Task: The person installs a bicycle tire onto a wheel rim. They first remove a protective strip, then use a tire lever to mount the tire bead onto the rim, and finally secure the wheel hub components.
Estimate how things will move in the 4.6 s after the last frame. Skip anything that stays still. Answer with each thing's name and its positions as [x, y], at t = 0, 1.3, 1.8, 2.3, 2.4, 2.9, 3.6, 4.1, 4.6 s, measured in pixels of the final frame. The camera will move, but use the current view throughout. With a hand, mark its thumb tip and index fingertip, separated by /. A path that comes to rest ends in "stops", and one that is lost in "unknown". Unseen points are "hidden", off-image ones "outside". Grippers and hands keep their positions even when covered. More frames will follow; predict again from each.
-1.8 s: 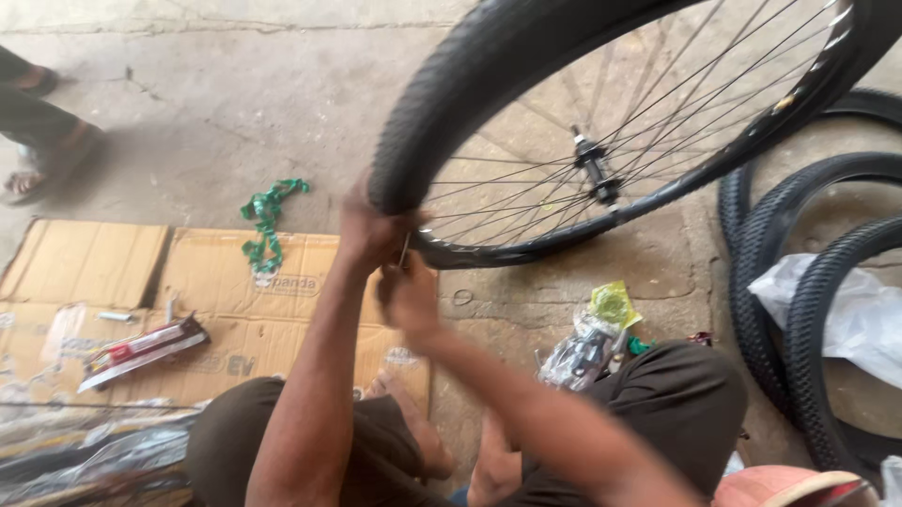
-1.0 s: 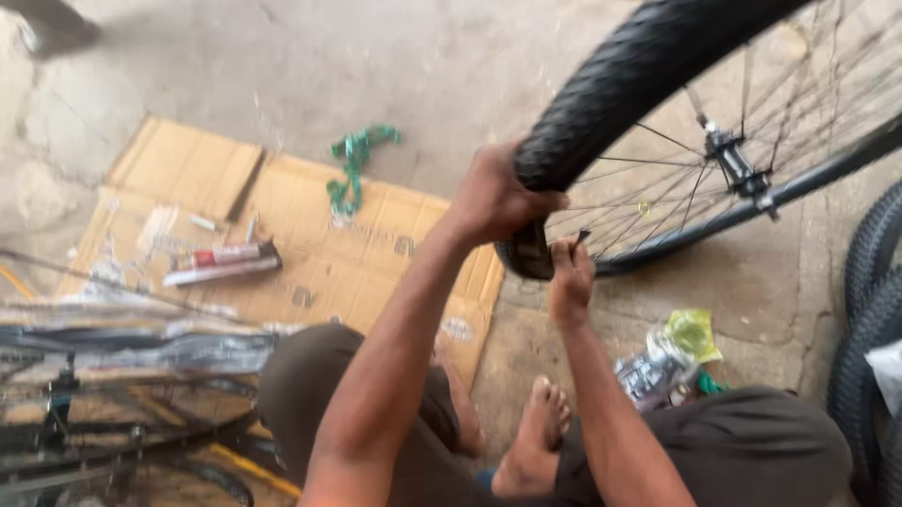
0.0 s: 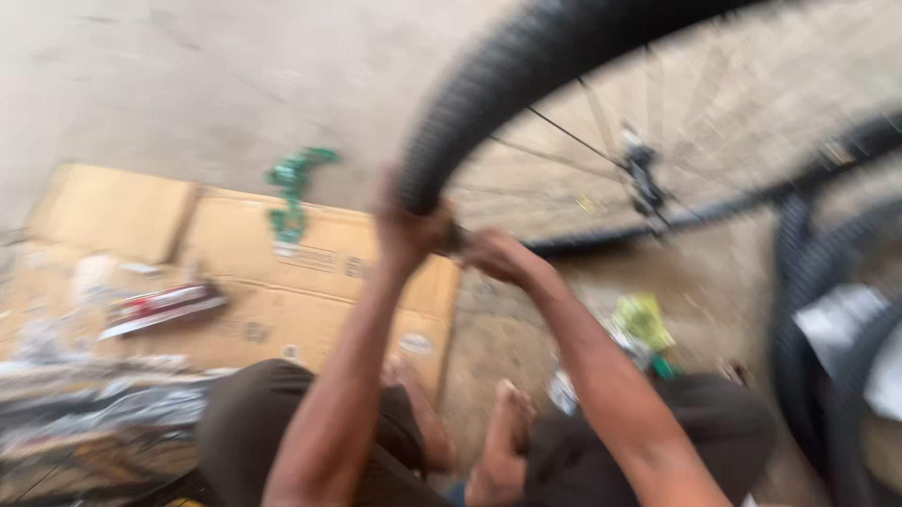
bicycle wheel with black tire: [643, 177] [652, 174] [657, 175] [646, 187] [643, 187] [639, 187] [646, 173] [648, 168] [656, 157]
metal tire lever: [462, 239] [530, 223] [501, 226] [468, 230] [493, 221] [463, 228] [418, 251] [478, 255] [511, 234]
left hand: [454, 198]/[422, 168] [492, 184]/[468, 138] [494, 183]/[473, 135] [447, 192]/[423, 151] [449, 192]/[421, 154] [447, 196]/[415, 153] [457, 211]/[429, 156] [464, 214]/[452, 184] [472, 238]/[439, 206]
right hand: [465, 258]/[465, 262] [530, 210]/[518, 220] [503, 243]/[505, 246] [472, 222]/[464, 229] [486, 206]/[475, 219] [474, 240]/[466, 239] [404, 236]/[402, 232] [461, 266]/[451, 273] [496, 231]/[502, 236]

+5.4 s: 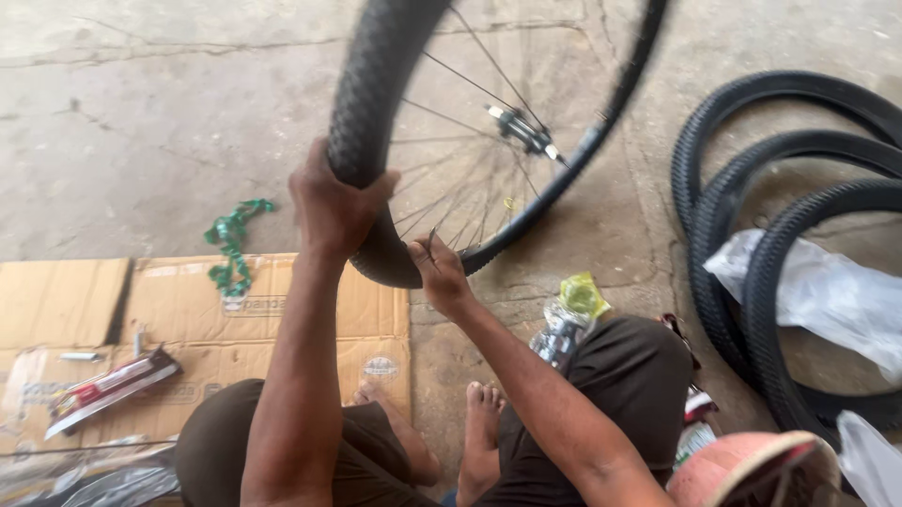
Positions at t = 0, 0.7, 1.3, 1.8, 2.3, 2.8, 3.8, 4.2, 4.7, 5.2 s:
bicycle wheel with black tire: [521, 131] [539, 190] [549, 183] [554, 188] [564, 168] [569, 157] [578, 161] [583, 172] [610, 174] [608, 182]
metal tire lever: [430, 246] [385, 230] hidden hidden [425, 234] [410, 220] [436, 230] [432, 240] [442, 247] [452, 255]
left hand: [389, 176]/[349, 153] [364, 194]/[320, 157] [377, 210]/[360, 164] [393, 194]/[373, 164] [405, 200]/[351, 157] [401, 200]/[370, 176] [427, 201]/[401, 179] [437, 200]/[415, 170] [485, 190]/[439, 157] [476, 202]/[431, 166]
right hand: [412, 242]/[409, 246] [393, 244]/[390, 248] [301, 236]/[289, 222] [303, 230]/[299, 244] [435, 245]/[424, 236] [422, 234]/[416, 241] [457, 237]/[452, 236] [425, 254]/[423, 263] [417, 213]/[396, 217] [444, 261]/[452, 264]

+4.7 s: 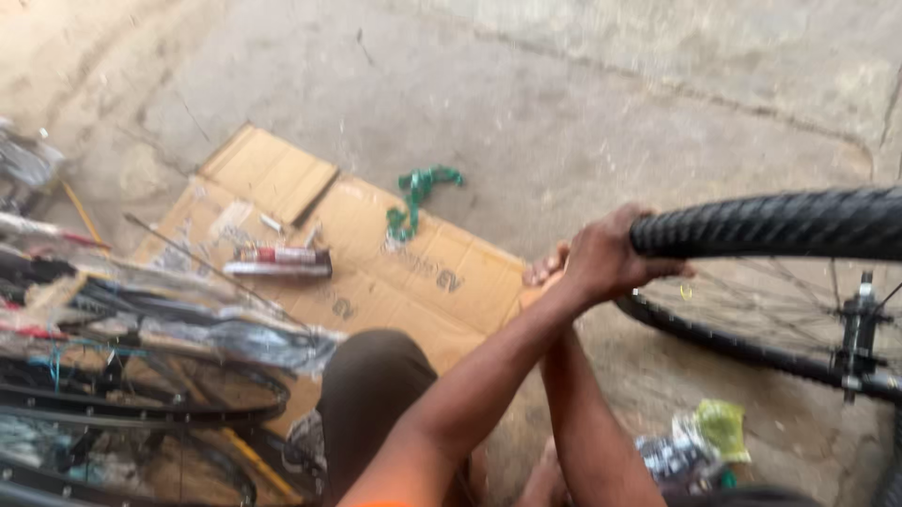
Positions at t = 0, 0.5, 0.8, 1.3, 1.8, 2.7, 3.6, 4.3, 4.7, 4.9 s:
bicycle wheel with black tire: [858, 335] [849, 341] [835, 337] [843, 346] [871, 342] [802, 292] [799, 273] [767, 236] [752, 228] [759, 230]
metal tire lever: [587, 297] [592, 310] [595, 317] [608, 291] [600, 290] [584, 288] [547, 288] [573, 369] [587, 410] [587, 410]
left hand: [686, 274]/[649, 216] [667, 279]/[635, 221] [637, 273]/[611, 228] [643, 285]/[619, 230] [682, 285]/[652, 239] [604, 243]/[587, 202] [615, 235]/[588, 212] [625, 226]/[587, 202] [622, 230]/[580, 202] [660, 227]/[618, 183]
right hand: [585, 254]/[564, 248] [576, 310]/[581, 316] [592, 326]/[592, 326] [628, 317]/[621, 318] [496, 291]/[484, 281] [586, 302]/[579, 295] [537, 272]/[536, 271] [565, 343]/[590, 338] [571, 343]/[616, 315] [573, 330]/[597, 311]

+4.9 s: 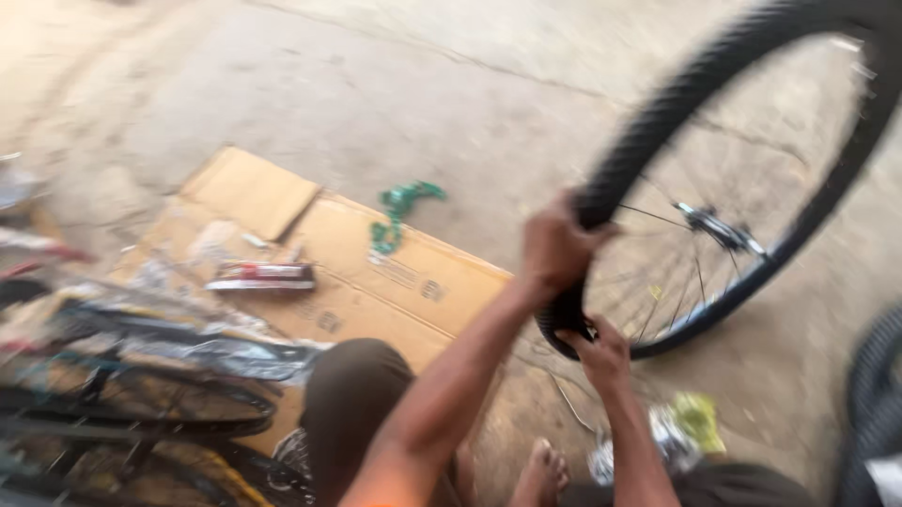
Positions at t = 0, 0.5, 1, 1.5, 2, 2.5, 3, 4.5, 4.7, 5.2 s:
bicycle wheel with black tire: [716, 230] [725, 247] [718, 249] [735, 235] [693, 239] [611, 248] [655, 228] [546, 231] [546, 241] [558, 243]
left hand: [627, 229]/[587, 190] [646, 256]/[630, 186] [644, 256]/[630, 197] [607, 237]/[614, 169] [564, 172]/[533, 125] [481, 164]/[444, 135] [418, 137]/[413, 115] [555, 117]/[537, 70] [554, 153]/[533, 110] [601, 166]/[577, 117]
right hand: [554, 334]/[576, 314] [565, 268]/[576, 265] [645, 286]/[636, 279] [759, 216]/[757, 204] [622, 216]/[632, 198] [718, 262]/[698, 267] [754, 225]/[720, 227] [665, 34]/[671, 66] [607, 64]/[611, 97] [720, 106]/[715, 133]

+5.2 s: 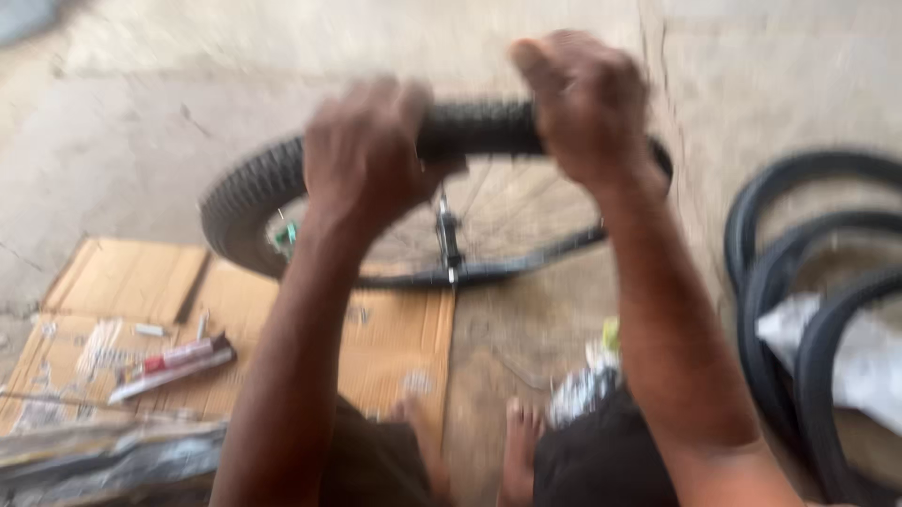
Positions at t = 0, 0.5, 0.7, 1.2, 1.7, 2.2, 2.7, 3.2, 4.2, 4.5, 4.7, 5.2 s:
bicycle wheel with black tire: [447, 232] [482, 171] [479, 202] [479, 253] [487, 253] stops
small yellow plastic bag: [612, 335] [612, 335] [612, 335] [612, 335] [612, 335] [624, 336] [678, 249] [457, 296] [456, 276] [452, 271] [452, 261] [335, 268]
metal freewheel sprocket: hidden hidden hidden hidden hidden hidden hidden hidden hidden [465, 289] [468, 296] [510, 257]
left hand: [454, 152]/[415, 116] [544, 132]/[500, 92] [500, 266]/[481, 268] [491, 396]/[496, 375] [519, 336]/[506, 313] [491, 319]/[478, 299] [482, 280]/[481, 278] [439, 275]/[453, 286] [428, 258]/[441, 274] [426, 247]/[428, 267] [442, 254]/[434, 275] [353, 256]/[318, 251]
right hand: [529, 73]/[540, 94] [754, 89]/[736, 76] [623, 212]/[619, 208] [596, 246]/[597, 229] [622, 354]/[622, 342] [619, 345]/[631, 341] [690, 266]/[696, 263] [450, 290]/[458, 280] [452, 301]/[456, 298] [469, 284]/[463, 289] [459, 284]/[453, 292] [507, 266]/[510, 247]

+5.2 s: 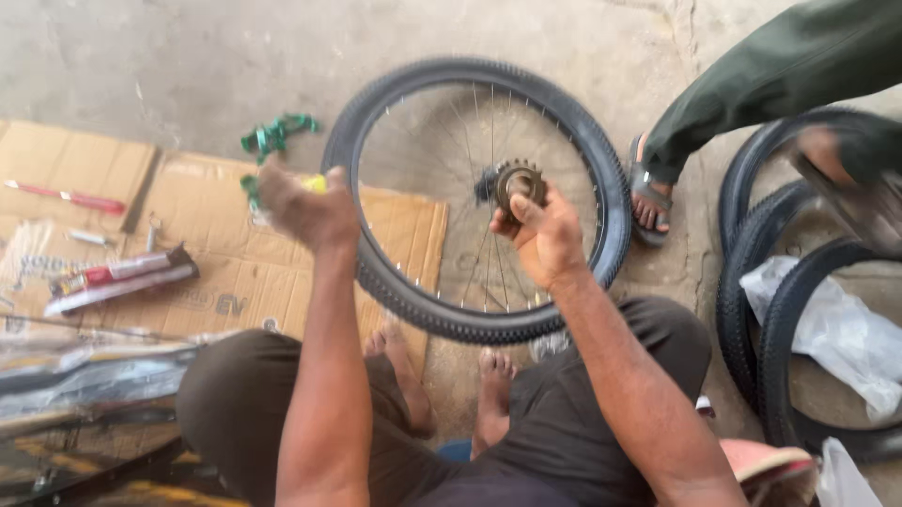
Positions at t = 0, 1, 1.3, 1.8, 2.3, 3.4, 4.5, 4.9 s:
small yellow plastic bag: [313, 184] [271, 253] stops
metal freewheel sprocket: [519, 189] [501, 192] [503, 196] [506, 197] [506, 196] [505, 199] [497, 208] [476, 209]
left hand: [338, 173]/[297, 162] [488, 189]/[482, 190] [488, 191]/[485, 193] [491, 193]/[487, 196] [494, 190]/[489, 196] [492, 188]/[488, 196] [482, 197]/[479, 206] [461, 203]/[463, 213]
right hand: [516, 197]/[518, 178] [518, 194]/[517, 187] [516, 196]/[516, 192] [520, 200]/[518, 195] [518, 226]/[515, 227] [521, 205]/[517, 201] [509, 206]/[503, 195] [491, 204]/[489, 193]

